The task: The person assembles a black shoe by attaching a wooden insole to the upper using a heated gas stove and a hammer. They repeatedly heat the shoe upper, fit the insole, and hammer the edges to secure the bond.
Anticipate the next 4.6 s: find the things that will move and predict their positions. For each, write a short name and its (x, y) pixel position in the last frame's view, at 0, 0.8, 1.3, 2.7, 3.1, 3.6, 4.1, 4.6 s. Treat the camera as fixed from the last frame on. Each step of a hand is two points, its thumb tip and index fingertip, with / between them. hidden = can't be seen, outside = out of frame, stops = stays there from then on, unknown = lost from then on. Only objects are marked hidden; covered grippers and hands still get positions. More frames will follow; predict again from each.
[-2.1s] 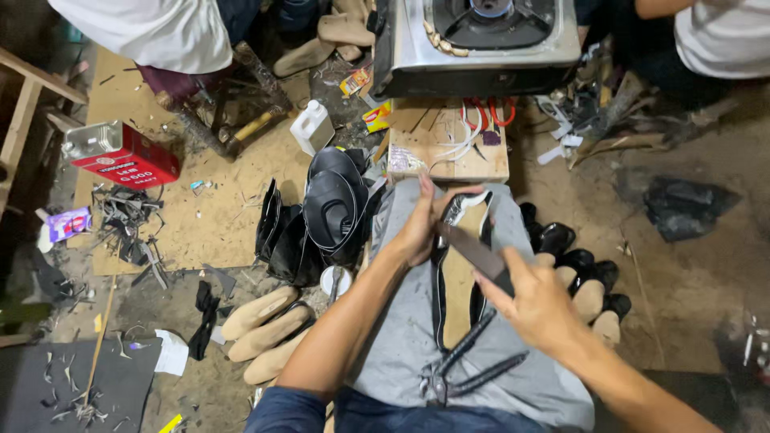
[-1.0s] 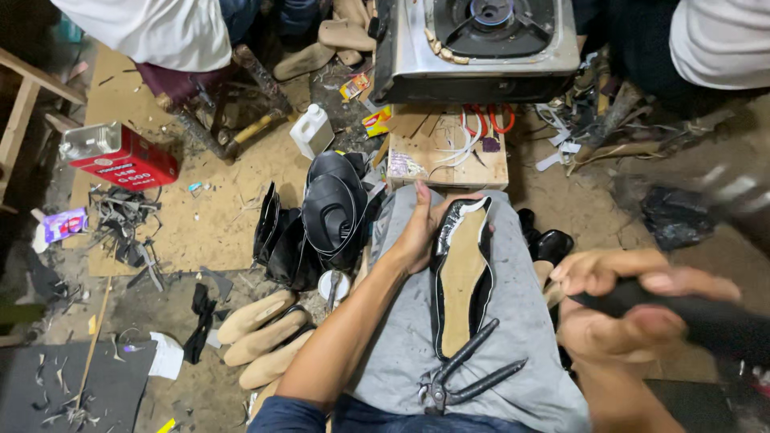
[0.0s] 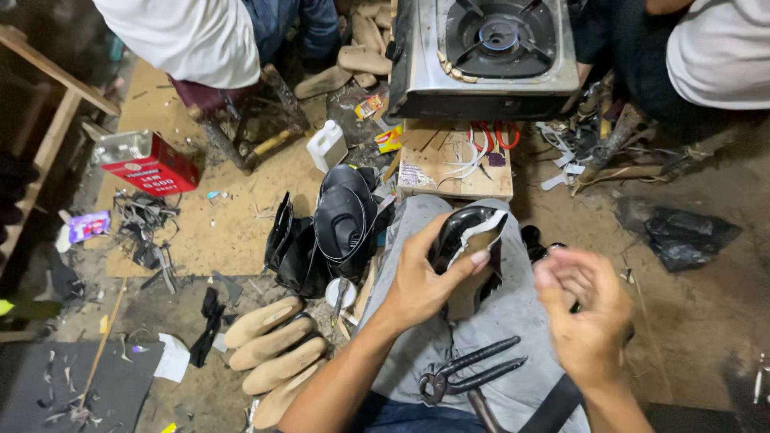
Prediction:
black shoe on a wooden last: (467, 259) (442, 277) (434, 262) (545, 8) (546, 16) (468, 220) (441, 204) (457, 194)
black-handled metal pincers: (464, 372) (464, 372) (464, 372) (464, 372) (464, 372) (464, 372) (453, 356) (520, 272)
left hand: (483, 258)/(475, 223) (443, 231)/(440, 218) (425, 225)/(425, 191) (450, 230)/(458, 214) (447, 229)/(456, 214) (395, 187)/(411, 157) (437, 185)/(425, 146) (420, 168)/(437, 140)
right hand: (540, 276)/(555, 257) (453, 237)/(461, 237) (486, 243)/(491, 215) (563, 36)/(541, 4) (538, 34)/outside (508, 201)/(466, 221) (458, 345)/(452, 332) (518, 269)/(499, 261)

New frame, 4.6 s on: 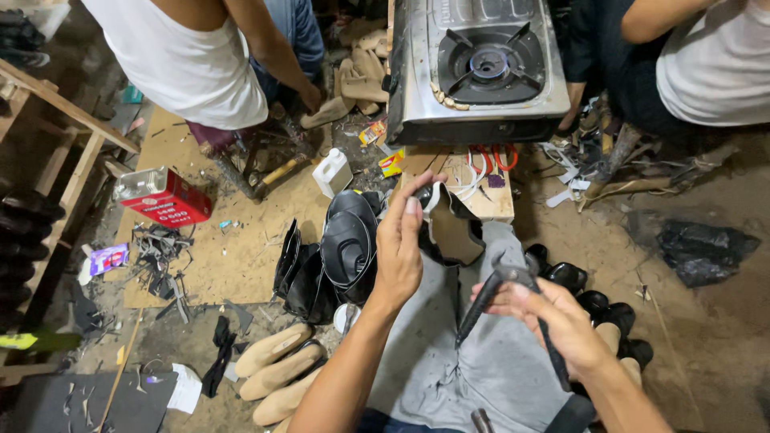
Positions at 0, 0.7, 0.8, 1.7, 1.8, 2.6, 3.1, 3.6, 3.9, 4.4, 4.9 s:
black shoe on a wooden last: (449, 225) (466, 247) (474, 248) (465, 247) (479, 245) (473, 248) (462, 240) (466, 248) (467, 251) (472, 262) (459, 257)
black-handled metal pincers: (511, 301) (511, 280) (517, 265) (496, 243) (502, 240) (493, 241) (479, 236) (504, 228) (516, 253) (513, 285) (481, 262)
left hand: (411, 202)/(428, 174) (452, 236)/(464, 203) (463, 238)/(476, 205) (449, 223)/(465, 200) (464, 229)/(479, 205) (458, 223)/(475, 199) (459, 217)/(465, 183) (460, 240)/(456, 184) (454, 238)/(444, 182) (468, 258)/(461, 199) (447, 245)/(434, 185)
right hand: (516, 294)/(498, 286) (499, 288)/(480, 277) (513, 296)/(504, 273) (498, 273)/(502, 265) (529, 277)/(525, 258) (499, 271)/(518, 257) (512, 280)/(510, 267) (476, 238)/(489, 226) (494, 271)/(500, 270) (499, 309)/(489, 295) (469, 276)/(489, 270)

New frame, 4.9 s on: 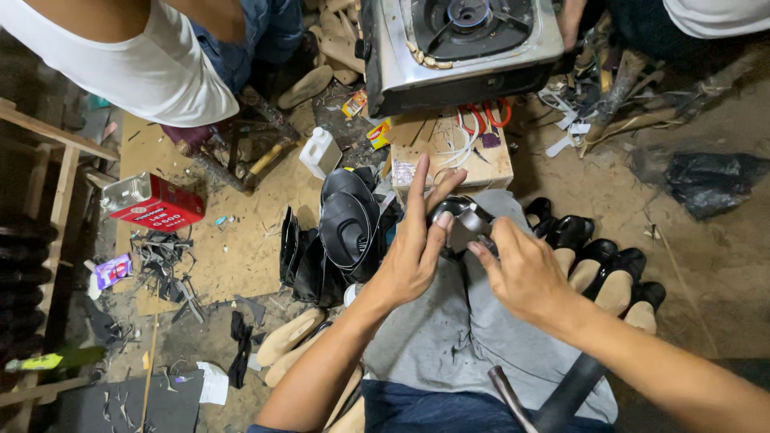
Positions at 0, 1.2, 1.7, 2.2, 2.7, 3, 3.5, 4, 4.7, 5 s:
black shoe on a wooden last: (457, 229) (457, 225) (454, 225) (454, 235) (463, 241) (459, 244) (453, 242) (455, 241) (441, 250) (457, 246)
black-handled metal pincers: (481, 232) (472, 235) (506, 224) (476, 214) (492, 258) (480, 253) (470, 254) (464, 267) (462, 239) (477, 294)
left hand: (443, 218)/(421, 155) (446, 209)/(429, 154) (440, 210)/(419, 150) (450, 225)/(428, 164) (453, 235)/(436, 175) (447, 241)/(423, 178) (436, 236)/(423, 173) (428, 237)/(417, 176) (437, 250)/(424, 190) (435, 251)/(425, 193)
right hand: (471, 245)/(492, 236) (464, 249)/(483, 243) (474, 250)/(485, 235) (474, 218)/(483, 206) (489, 291)/(482, 275) (490, 289)/(503, 269) (500, 283)/(497, 265) (475, 294)/(484, 280) (461, 243)/(474, 233) (474, 313)/(469, 297)

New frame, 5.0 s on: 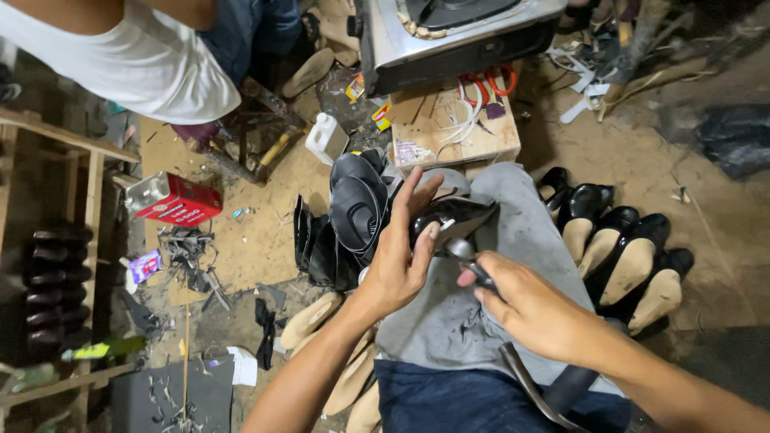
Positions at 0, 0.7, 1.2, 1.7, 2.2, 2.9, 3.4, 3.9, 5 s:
black shoe on a wooden last: (452, 221) (448, 224) (444, 223) (438, 221) (428, 213) (470, 243) (473, 242) (470, 244) (476, 251)
cobbler's hammer with black handle: (565, 387) (565, 387) (565, 387) (565, 387) (565, 387) (579, 405) (513, 241) (525, 222) (478, 245)
black-handled metal pincers: (476, 269) (452, 258) (443, 262) (442, 265) (439, 346) stops
left hand: (431, 228)/(415, 168) (418, 237)/(409, 181) (412, 240)/(403, 190) (404, 244)/(397, 201) (397, 235)/(390, 191) (453, 158)/(484, 176) (447, 146)/(488, 175) (443, 149)/(483, 176) (443, 153)/(485, 178)
right hand: (476, 288)/(470, 273) (465, 278)/(475, 266) (456, 277)/(460, 266) (430, 285)/(439, 283) (445, 349)/(442, 324) (627, 405)/(591, 373) (525, 254)/(522, 243) (522, 242)/(533, 234) (504, 248)/(520, 256)

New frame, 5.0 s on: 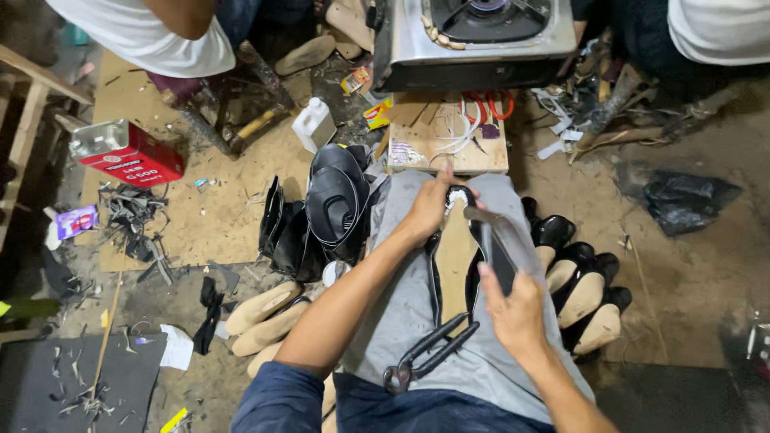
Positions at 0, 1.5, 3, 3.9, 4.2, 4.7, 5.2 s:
black shoe on a wooden last: (455, 262) (457, 262) (421, 211) (391, 213) (383, 209) (369, 207) (366, 211)
cobbler's hammer with black handle: (497, 250) (582, 259) (543, 184) (418, 134) (419, 126) (428, 133) (448, 143)
left hand: (442, 162)/(474, 195) (441, 165)/(473, 195) (430, 200)/(423, 169) (372, 190)/(377, 174) (355, 185)/(358, 172) (337, 185)/(341, 172) (322, 180)/(329, 168)
right hand: (489, 263)/(501, 272) (537, 241)/(522, 258) (521, 228)/(525, 195) (422, 191)/(441, 203) (420, 172)/(426, 180) (422, 162)/(425, 174) (439, 161)/(439, 179)

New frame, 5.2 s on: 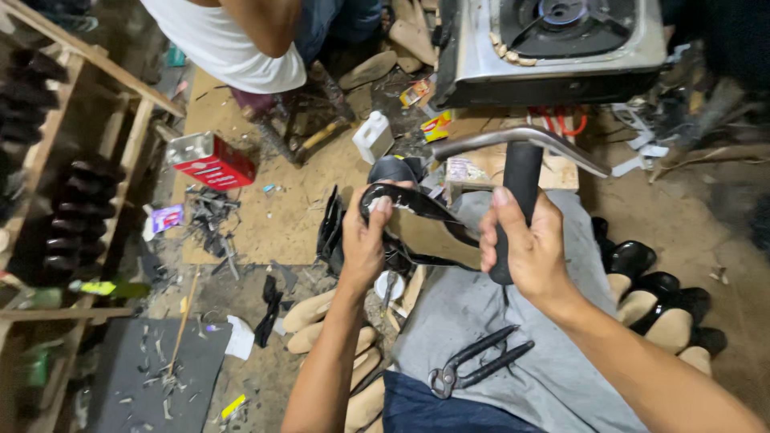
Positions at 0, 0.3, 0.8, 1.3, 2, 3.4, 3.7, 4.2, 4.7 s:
black shoe on a wooden last: (425, 231) (425, 229) (465, 208) (485, 197) (480, 190) (556, 255) (545, 256) (549, 255) (539, 256)
cobbler's hammer with black handle: (521, 174) (512, 194) (532, 203) (613, 226) (555, 232) outside stops
left hand: (384, 200)/(390, 187) (383, 200)/(388, 187) (462, 176)/(438, 146) (495, 163)/(476, 131) (481, 160)/(469, 124) (527, 277)/(529, 228) (516, 275)/(522, 234) (531, 268)/(527, 217) (559, 253)/(549, 183)
right hand: (506, 188)/(504, 205) (492, 202)/(489, 215) (489, 213)/(498, 189) (539, 201)/(538, 196) (525, 248)/(531, 238) (565, 385)/(596, 326) (547, 370)/(572, 393) (555, 245)/(576, 198) (504, 346)/(506, 337)

